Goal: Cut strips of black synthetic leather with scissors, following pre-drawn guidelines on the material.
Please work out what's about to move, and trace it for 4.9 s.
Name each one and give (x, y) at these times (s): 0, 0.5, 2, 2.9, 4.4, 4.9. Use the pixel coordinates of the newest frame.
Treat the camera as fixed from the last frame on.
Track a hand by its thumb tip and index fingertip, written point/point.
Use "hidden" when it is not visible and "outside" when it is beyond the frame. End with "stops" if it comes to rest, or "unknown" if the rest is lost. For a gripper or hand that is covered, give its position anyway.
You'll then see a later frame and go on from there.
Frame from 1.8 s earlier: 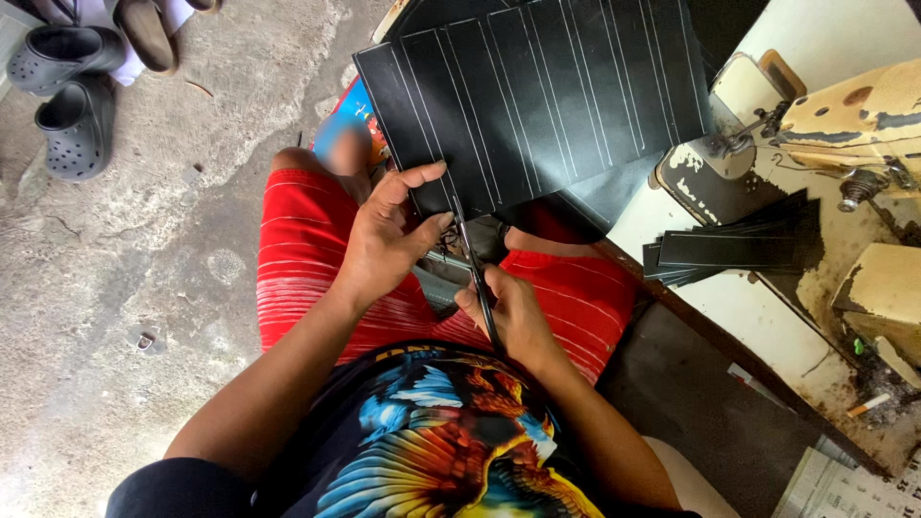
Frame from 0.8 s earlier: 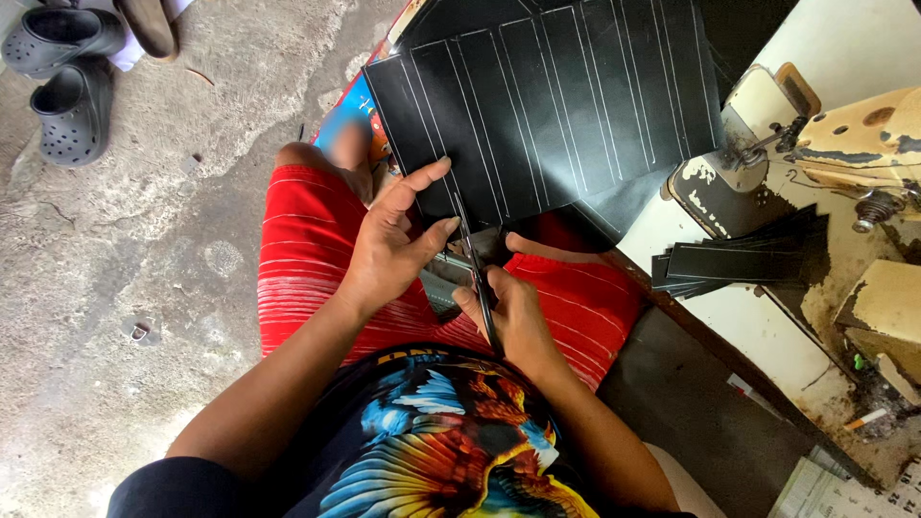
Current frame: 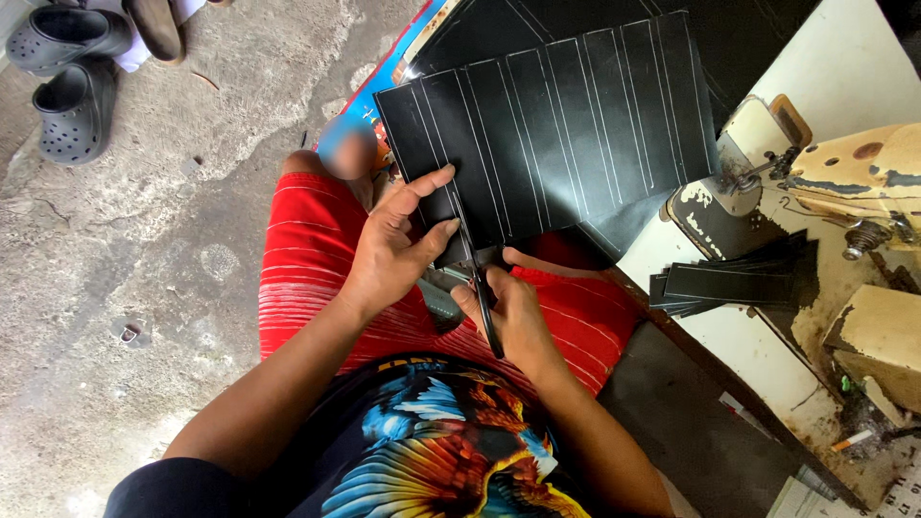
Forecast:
black-handled scissors: (475, 270) (476, 273) (464, 246) (450, 217) (434, 207) (515, 238)
black leather sheet with white guidelines: (550, 132) (549, 135) (550, 137) (554, 138) (544, 141) (579, 125)
black leather strip: hidden hidden hidden hidden (397, 181) (452, 246)
left hand: (455, 222)/(447, 168) (447, 206)/(438, 150) (430, 181)/(419, 136) (426, 175)/(404, 115) (401, 180)/(376, 114) (454, 275)/(475, 217)
right hand: (449, 284)/(470, 303) (449, 282)/(472, 304) (438, 255)/(460, 277) (413, 238)/(444, 264) (398, 222)/(436, 248) (463, 270)/(482, 239)

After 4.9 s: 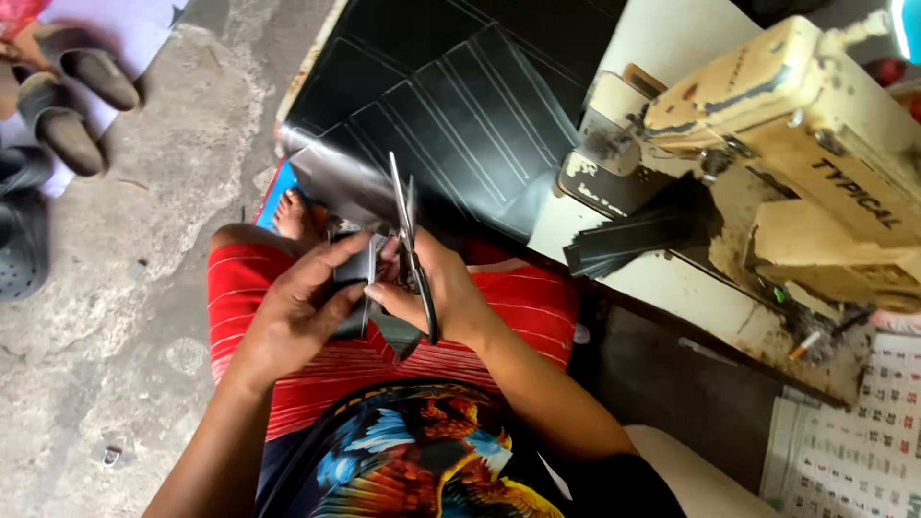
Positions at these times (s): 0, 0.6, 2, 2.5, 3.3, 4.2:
black-handled scissors: (412, 248) (744, 273) (416, 301) (414, 300) (405, 293) (403, 287)
black leather sheet with white guidelines: (449, 132) (449, 132) (421, 146) (420, 150) (420, 153) (415, 157)
black leather strip: (360, 270) (642, 232) (631, 233) stops
left hand: (367, 296)/(367, 239) (406, 265)/(385, 258) (376, 263)/(350, 208) (376, 263)/(349, 206) (376, 268)/(350, 212) (360, 244)/(341, 205)
right hand: (370, 289)/(384, 257) (716, 243)/(755, 261) (397, 330)/(423, 337) (386, 329)/(421, 340) (383, 318)/(416, 331) (372, 305)/(407, 315)

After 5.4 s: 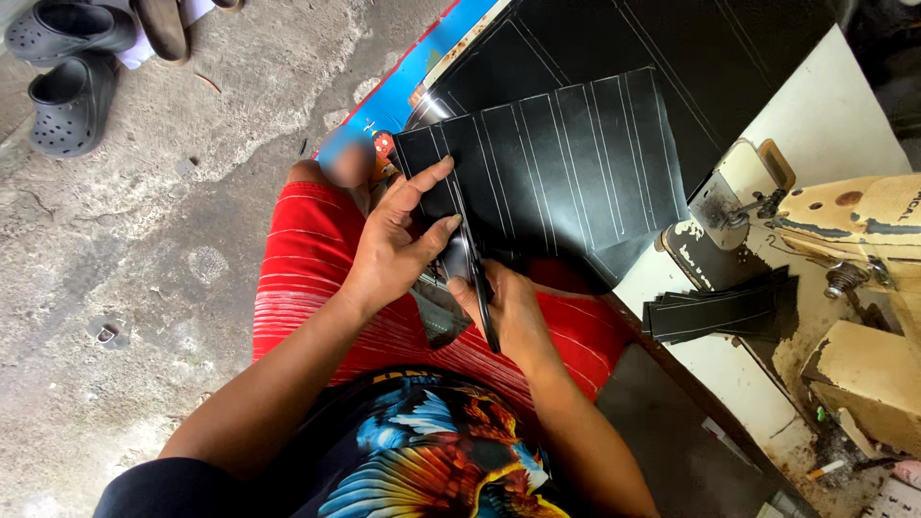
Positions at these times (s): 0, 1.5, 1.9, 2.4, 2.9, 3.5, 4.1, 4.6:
black-handled scissors: (476, 269) (459, 234) (456, 227) (456, 223) (545, 249) (863, 373) (516, 334) (502, 314)
black leather sheet with white guidelines: (547, 170) (556, 172) (554, 173) (556, 175) (567, 172) (567, 172) (557, 176) (554, 175)
black leather strip: hidden hidden (423, 194) (420, 191) (477, 242) (717, 312) stops
left hand: (457, 221)/(449, 162) (441, 198)/(426, 137) (439, 199)/(417, 128) (437, 201)/(365, 106) (490, 291)/(453, 168) (494, 286)/(485, 274) (486, 260)/(493, 214) (483, 264)/(485, 234)
right hand: (443, 271)/(469, 295) (417, 249)/(450, 269) (420, 247)/(452, 272) (429, 240)/(453, 257) (496, 273)/(505, 262) (805, 337)/(833, 350) (495, 363)/(500, 364) (478, 332)/(492, 341)

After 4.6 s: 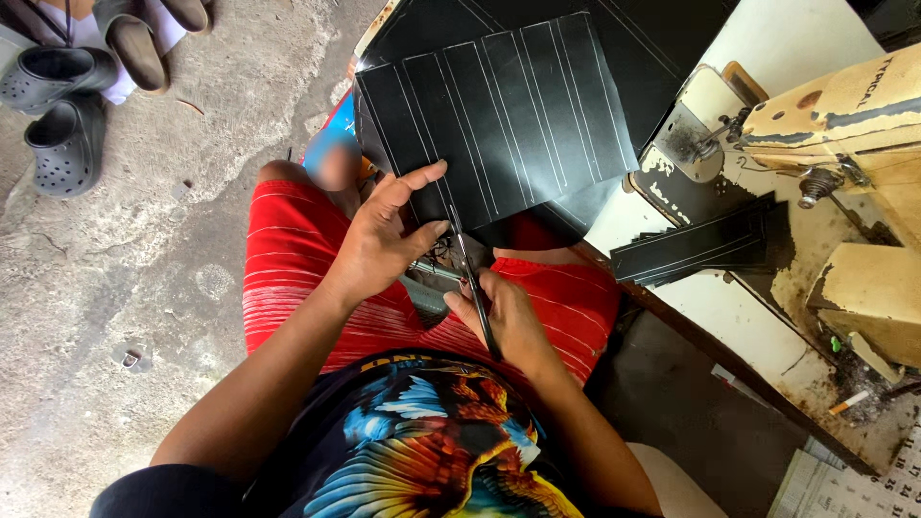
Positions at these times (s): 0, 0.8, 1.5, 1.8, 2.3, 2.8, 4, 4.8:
black-handled scissors: (469, 273) (470, 275) (460, 265) (459, 266) (453, 258) (450, 253) (443, 238) (433, 223)
black leather sheet with white guidelines: (497, 122) (495, 122) (491, 134) (490, 136) (490, 143) (488, 142) (498, 140) (503, 140)
left hand: (441, 225)/(438, 193) (444, 226)/(441, 171) (438, 229)/(428, 163) (434, 213)/(424, 152) (435, 223)/(421, 160) (420, 200)/(406, 139) (404, 176)/(393, 124) (393, 162)/(376, 108)
right hand: (445, 293)/(465, 302) (449, 288)/(470, 310) (432, 277)/(458, 298) (434, 279)/(459, 302) (426, 271)/(450, 295) (423, 262)/(448, 279) (415, 255)/(432, 271) (421, 250)/(431, 257)

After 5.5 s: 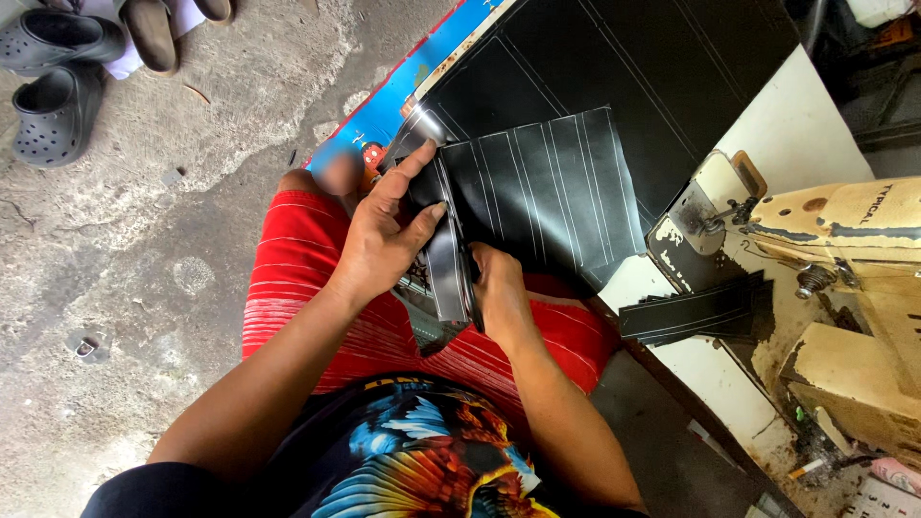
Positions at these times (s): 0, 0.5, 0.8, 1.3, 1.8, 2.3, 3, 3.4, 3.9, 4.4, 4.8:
black-handled scissors: (460, 248) (459, 241) (458, 237) (455, 238) (561, 297) (806, 384) (804, 349) (791, 333) (663, 372) (500, 322) (499, 320)
black leather strip: (439, 242) (439, 242) (439, 241) (432, 237) (508, 301) (706, 312) (691, 313) (694, 307) (718, 319) stops
left hand: (443, 209)/(432, 145) (442, 207)/(428, 138) (439, 207)/(426, 138) (436, 211)/(423, 142) (509, 335)/(551, 268) (477, 273)/(469, 253) (499, 262)/(499, 238) (505, 262)/(504, 239) (487, 243)/(492, 209) (480, 270)/(486, 211) (479, 269)/(484, 213)
right hand: (435, 274)/(446, 279) (439, 266)/(449, 267) (435, 265)/(444, 263) (437, 259)/(449, 263) (509, 306)/(523, 283) (781, 343)/(817, 368) (769, 315)/(795, 335) (754, 309)/(777, 327) (596, 362)/(616, 367) (477, 341)/(486, 349) (476, 333)/(486, 348)

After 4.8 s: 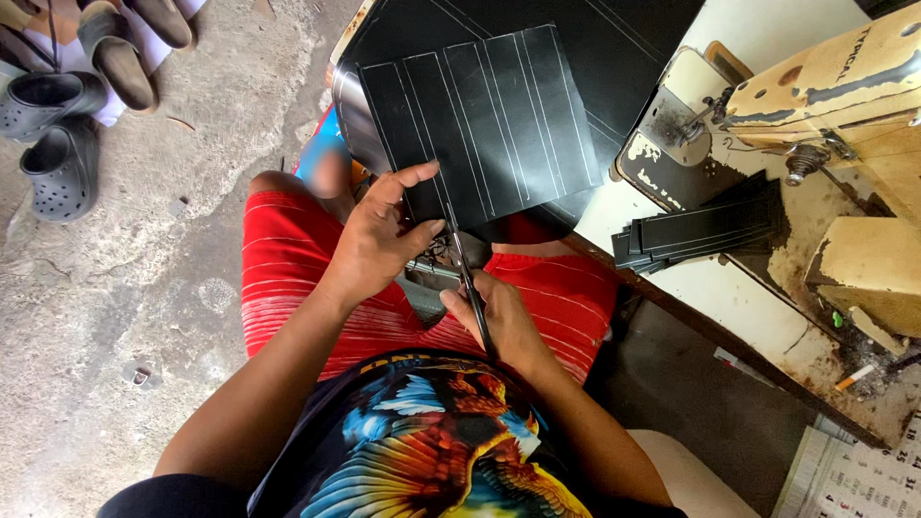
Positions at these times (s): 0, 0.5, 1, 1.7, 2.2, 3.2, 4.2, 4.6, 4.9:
black-handled scissors: (466, 273) (465, 271) (464, 273) (460, 266) (462, 269) (462, 261) (456, 250) (454, 239) (450, 229)
black leather sheet with white guidelines: (481, 129) (479, 130) (479, 131) (481, 141) (481, 146) (488, 154) (495, 159) (503, 155) (504, 158)
left hand: (433, 225)/(423, 165) (439, 229)/(429, 167) (439, 232)/(428, 170) (437, 242)/(429, 181) (439, 220)/(428, 165) (436, 211)/(424, 154) (427, 195)/(416, 138) (424, 179)/(413, 120) (422, 180)/(412, 120)
right hand: (442, 290)/(460, 304) (439, 289)/(456, 305) (438, 285)/(459, 312) (431, 282)/(456, 300) (438, 286)/(461, 311) (429, 264)/(455, 280) (431, 255)/(453, 274) (427, 252)/(451, 275) (422, 243)/(445, 264)

